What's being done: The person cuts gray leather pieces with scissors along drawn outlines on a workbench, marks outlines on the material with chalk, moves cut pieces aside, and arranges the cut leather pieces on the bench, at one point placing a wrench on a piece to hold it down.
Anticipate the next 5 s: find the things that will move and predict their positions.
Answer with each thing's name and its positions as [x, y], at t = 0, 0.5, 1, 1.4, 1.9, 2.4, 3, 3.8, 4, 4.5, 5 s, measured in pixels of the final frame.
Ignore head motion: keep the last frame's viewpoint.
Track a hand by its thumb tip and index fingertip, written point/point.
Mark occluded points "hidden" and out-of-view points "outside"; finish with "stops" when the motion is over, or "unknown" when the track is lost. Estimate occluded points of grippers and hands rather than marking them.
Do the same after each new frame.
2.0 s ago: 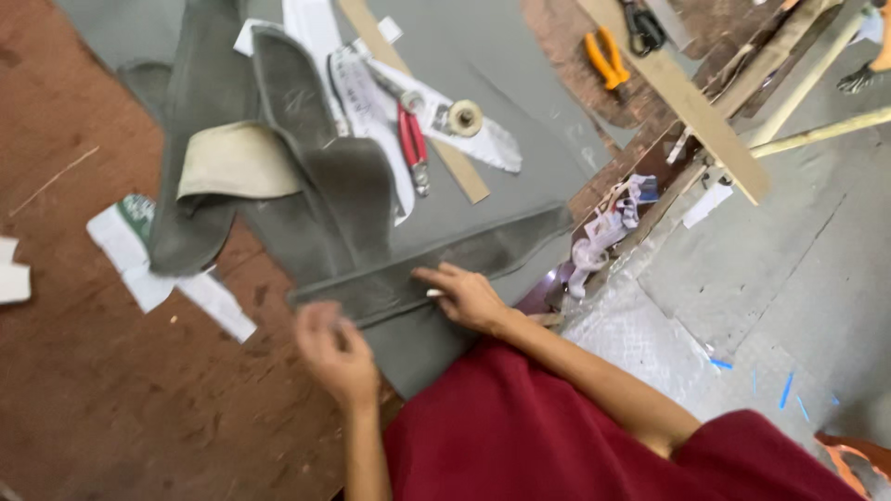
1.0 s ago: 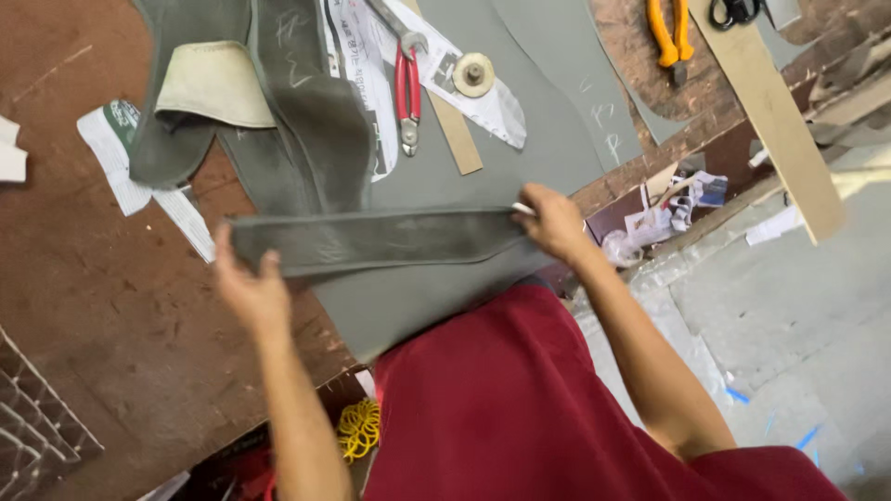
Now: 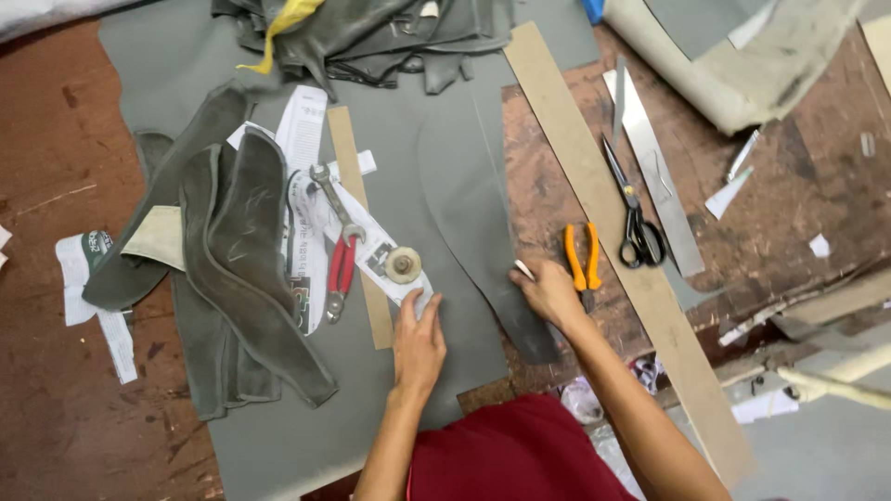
cut gray leather piece: [480, 230] [473, 173] hidden hidden hidden hidden hidden hidden hidden hidden hidden
black scissors: [631, 209] [631, 209] [631, 209] [631, 209] [631, 209] [631, 209] [627, 196] [645, 203] [650, 200] [620, 108] [588, 71]
white chalk stick: [525, 270] [520, 92] [522, 258] [523, 331] [583, 354] [629, 290] [684, 212] stops
left hand: [435, 321]/[436, 296] [402, 323]/[402, 296] [413, 357]/[415, 332] [469, 338]/[480, 312] [531, 361]/[549, 335] [539, 219]/[545, 198] [522, 132]/[501, 104] [531, 151]/[506, 128] [535, 150]/[509, 127] [542, 146]/[516, 122] [544, 150]/[518, 125]
right hand: [515, 273]/[521, 262] [500, 108]/[497, 101] [474, 114]/[483, 85] [524, 338]/[521, 317] [580, 367]/[579, 338] [652, 198]/[658, 184] [631, 267]/[639, 237] [648, 263]/[664, 242] [672, 255]/[669, 248] [678, 112]/[670, 127] [648, 51]/[620, 61]

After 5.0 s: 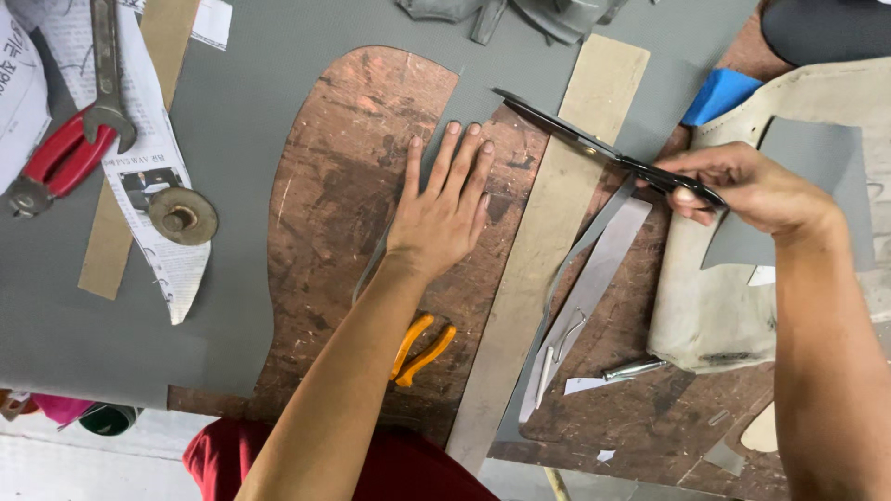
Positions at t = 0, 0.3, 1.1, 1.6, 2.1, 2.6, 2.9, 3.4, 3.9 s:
thin gray leather offcut: [373, 262] [373, 262] [371, 267] [316, 400] [189, 409] hidden hidden hidden hidden
black scissors: [613, 156] [592, 143] [584, 155] [484, 298] [459, 259] [436, 288] stops
left hand: [485, 202]/[487, 143] [486, 200]/[487, 142] [469, 199]/[484, 150] [270, 400]/[285, 379] [151, 476]/[149, 447] [124, 389]/[139, 361] outside outside outside
right hand: [681, 197]/[652, 172] [670, 188]/[637, 162] [640, 211]/[628, 178] [489, 337]/[495, 318] [469, 299]/[487, 277] [244, 385]/[245, 349] [217, 409]/[210, 397] [248, 306]/[259, 285] [351, 143]/[367, 120]

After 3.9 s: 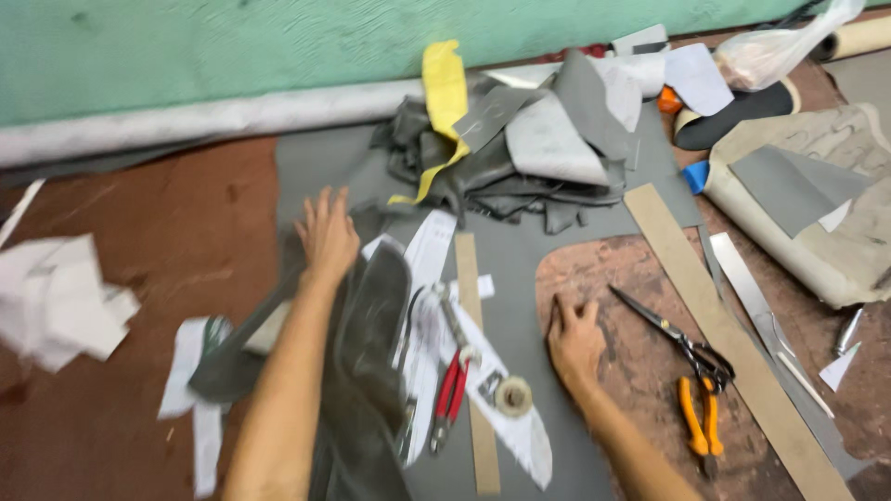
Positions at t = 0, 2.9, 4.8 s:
large gray leather sheet: [508, 306] [536, 367] hidden
right hand: [559, 314]/[559, 298] [558, 429]/[565, 394] unknown

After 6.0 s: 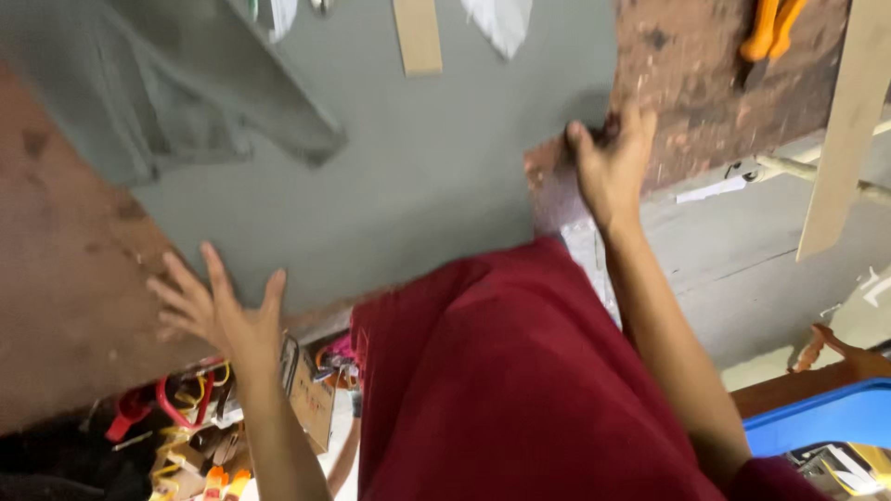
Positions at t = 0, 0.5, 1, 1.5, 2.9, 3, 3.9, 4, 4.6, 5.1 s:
long dark gray leather strip: [223, 63] [223, 63] [223, 63] [223, 63] [245, 25] [236, 75] [135, 125] stops
curved dark gray leather panel with chalk letters: outside outside outside outside outside outside [261, 38] [312, 88] [137, 248] [274, 160]
large gray leather sheet: [432, 139] [435, 127] outside stops
left hand: [284, 273]/[203, 244] [288, 263]/[212, 231] [306, 65]/outside outside [286, 81]/[215, 10] [240, 79]/[156, 32] [301, 126]/[216, 6] [333, 166]/[271, 68] [5, 110]/outside outside
right hand: [576, 129]/[607, 125] [602, 91]/[603, 104] [523, 53]/[535, 24] outside [331, 32]/outside [335, 96]/[331, 42] outside/[354, 1] [353, 15]/outside [401, 304]/[396, 276] [435, 167]/[453, 150]

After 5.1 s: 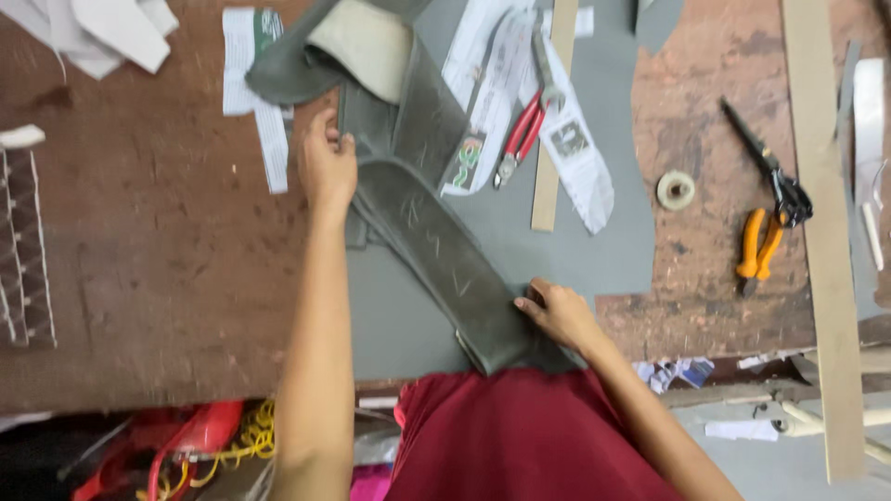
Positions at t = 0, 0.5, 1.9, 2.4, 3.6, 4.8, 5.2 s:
large gray leather sheet: [606, 111] [606, 111] [606, 111] [606, 111] [606, 111] [606, 111] [551, 226]
round metal disc weight: [675, 189] [675, 189] [675, 189] [675, 189] [675, 189] [689, 180] [698, 175]
steel wrench: [546, 72] [546, 72] hidden [417, 23] [425, 32] stops
red-handled cutters: [521, 139] [521, 139] [487, 142] [423, 92] stops
short cardboard strip: [553, 111] [553, 111] [514, 35] [426, 57] [456, 174] stops
pointed newspaper pattern: [571, 139] [571, 139] [514, 161] [459, 113] [490, 159] stops
long newspaper pattern: [487, 97] [487, 97] [459, 34] outside [390, 35] stops
left hand: [349, 138]/[326, 108] [321, 80]/[282, 66] [514, 124]/[521, 83] [428, 103]/[428, 56] [584, 273]/[593, 242] [579, 220]/[594, 191] [382, 331]/[346, 309]
right hand: [519, 303]/[532, 296] [511, 269]/[519, 268] [504, 144]/[518, 123] [464, 166]/[480, 125] [671, 198]/[679, 184] [668, 190]/[700, 172] [655, 236]/[678, 229]

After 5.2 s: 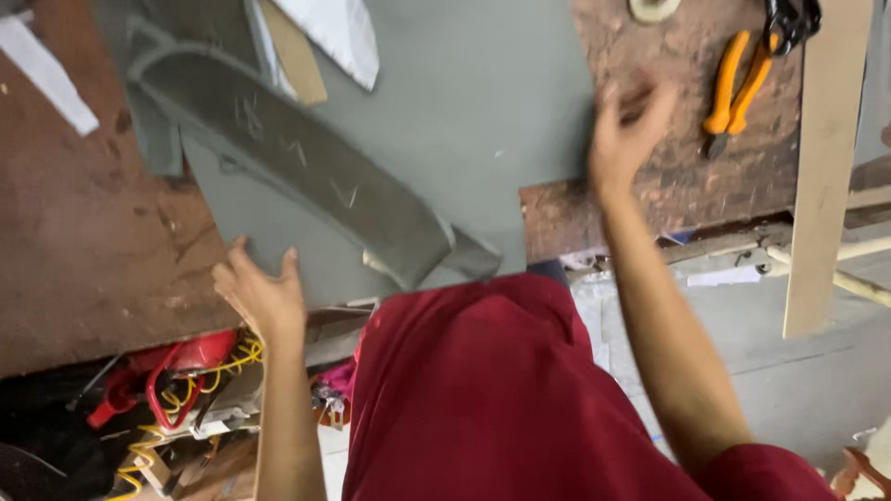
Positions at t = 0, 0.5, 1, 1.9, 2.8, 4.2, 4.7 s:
long dark gray leather strip: [471, 255] [471, 255] [415, 283] outside hidden hidden hidden
curved dark gray leather panel with chalk letters: [299, 160] [299, 160] [272, 207] [25, 211] stops
long dark gray leather panel: outside outside outside outside outside outside [489, 13]
large gray leather sheet: [445, 97] [457, 65] outside stops
left hand: [291, 254]/[239, 238] [283, 250]/[258, 228] [262, 194]/[246, 180] outside outside outside outside
right hand: [605, 86]/[634, 71] [522, 183]/[531, 168] [367, 236]/[362, 210] [449, 146]/[441, 118] [447, 163]/[438, 129] [517, 147]/[531, 145] [530, 147]/[553, 105]

